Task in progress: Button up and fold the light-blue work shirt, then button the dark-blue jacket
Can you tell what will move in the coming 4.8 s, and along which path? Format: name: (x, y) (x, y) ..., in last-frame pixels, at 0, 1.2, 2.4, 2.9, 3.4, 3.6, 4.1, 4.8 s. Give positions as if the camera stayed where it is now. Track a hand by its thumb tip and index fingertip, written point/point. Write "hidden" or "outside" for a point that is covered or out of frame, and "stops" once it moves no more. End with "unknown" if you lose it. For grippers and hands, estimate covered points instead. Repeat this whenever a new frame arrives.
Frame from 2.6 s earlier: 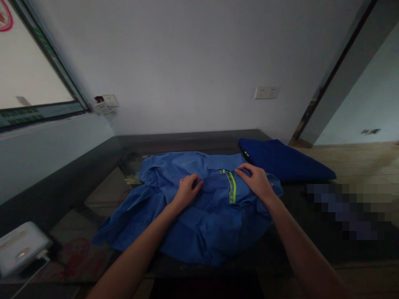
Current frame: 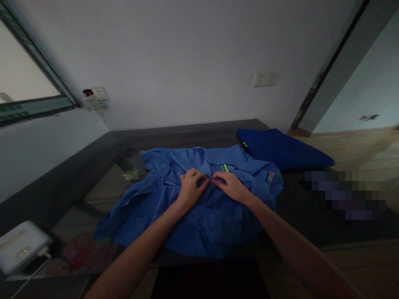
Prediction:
left hand: (207, 180)/(207, 180) (209, 182)/(208, 184) (208, 182)/(207, 183) (206, 182)/(206, 181) (209, 182)/(211, 179) (207, 182)/(208, 180) (208, 183)/(215, 176) (196, 180)/(197, 173)
right hand: (211, 180)/(211, 184) (212, 179)/(212, 183) (215, 180)/(211, 178) (212, 183)/(207, 183) (214, 178)/(211, 178) (213, 181)/(209, 181) (213, 180)/(209, 178) (226, 166)/(225, 167)

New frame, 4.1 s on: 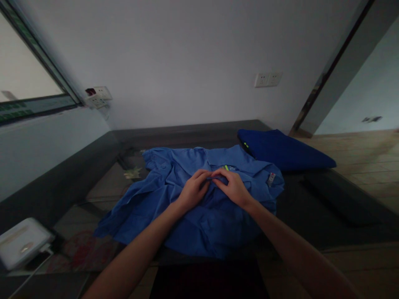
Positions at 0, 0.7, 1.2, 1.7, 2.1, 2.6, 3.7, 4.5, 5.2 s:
left hand: (209, 183)/(216, 176) (197, 179)/(198, 173) (210, 180)/(212, 183) (206, 176)/(209, 176) (203, 174)/(204, 171) (205, 178)/(207, 175) (208, 180)/(208, 182) (208, 182)/(209, 183) (209, 179)/(210, 177)
right hand: (214, 180)/(210, 178) (227, 166)/(226, 167) (240, 158)/(237, 157) (212, 179)/(212, 172) (212, 179)/(214, 178) (214, 176)/(213, 174) (215, 177)/(214, 176) (213, 180)/(212, 180) (214, 179)/(212, 179)

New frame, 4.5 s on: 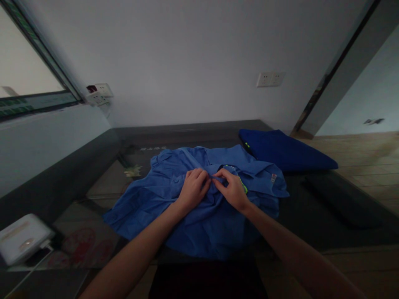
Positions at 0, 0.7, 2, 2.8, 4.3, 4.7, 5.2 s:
left hand: (209, 181)/(209, 182) (209, 179)/(211, 177) (200, 171)/(201, 170) (205, 183)/(211, 174) (210, 183)/(210, 180) stops
right hand: (214, 179)/(213, 179) (215, 179)/(213, 178) (240, 156)/(240, 159) (221, 171)/(217, 168) (215, 180)/(214, 179) stops

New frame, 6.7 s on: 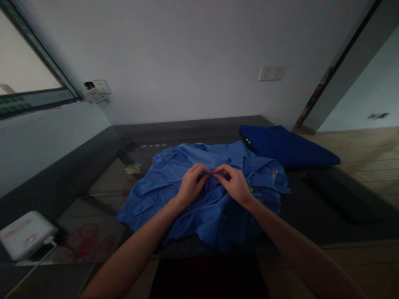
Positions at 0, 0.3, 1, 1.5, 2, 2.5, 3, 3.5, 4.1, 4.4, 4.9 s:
left hand: (208, 176)/(210, 175) (206, 177)/(211, 174) (198, 164)/(198, 163) (202, 171)/(200, 164) (196, 167)/(200, 163) (203, 171)/(208, 170) (207, 173)/(210, 171) (206, 174)/(210, 170) (210, 176)/(211, 173) (210, 177)/(211, 174) (210, 175)/(210, 177)
right hand: (214, 174)/(212, 174) (213, 175)/(212, 175) (234, 157)/(233, 157) (234, 156)/(235, 156) (236, 154)/(239, 156) (228, 163)/(227, 160) (211, 179)/(214, 176) (215, 172)/(217, 170) stops

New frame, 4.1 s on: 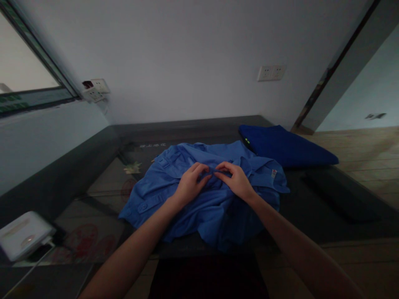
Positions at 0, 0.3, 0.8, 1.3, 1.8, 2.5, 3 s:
light-blue work shirt: (206, 194) (207, 194) (207, 194) (207, 194) (207, 194) (207, 193) (228, 190)
left hand: (210, 176)/(210, 173) (209, 177)/(210, 174) (209, 175)/(209, 176) (207, 175)/(207, 176) (208, 174)/(206, 163) (207, 172)/(207, 170) (195, 177)/(193, 168)
right hand: (213, 172)/(215, 171) (213, 173)/(214, 173) (214, 174)/(214, 171) (211, 177)/(214, 175) (215, 172)/(216, 172) (221, 166)/(221, 164) (299, 168)/(300, 166)

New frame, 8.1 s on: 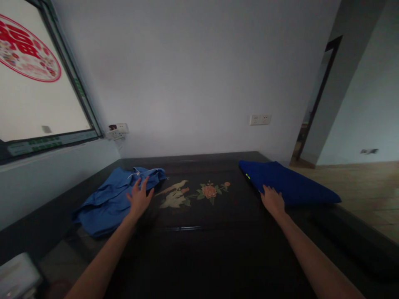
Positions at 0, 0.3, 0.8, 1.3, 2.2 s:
dark-blue jacket: (284, 183) (283, 184) (256, 189) (211, 213) (209, 176)
left hand: (153, 188)/(148, 178) (185, 208)/(192, 203) (189, 215)/(196, 214) (182, 198)/(182, 192) (204, 172)/(207, 165)
right hand: (263, 193)/(264, 186) (267, 191)/(265, 186) (234, 191)/(231, 186) (186, 285)/(177, 257) (200, 213)/(198, 200)

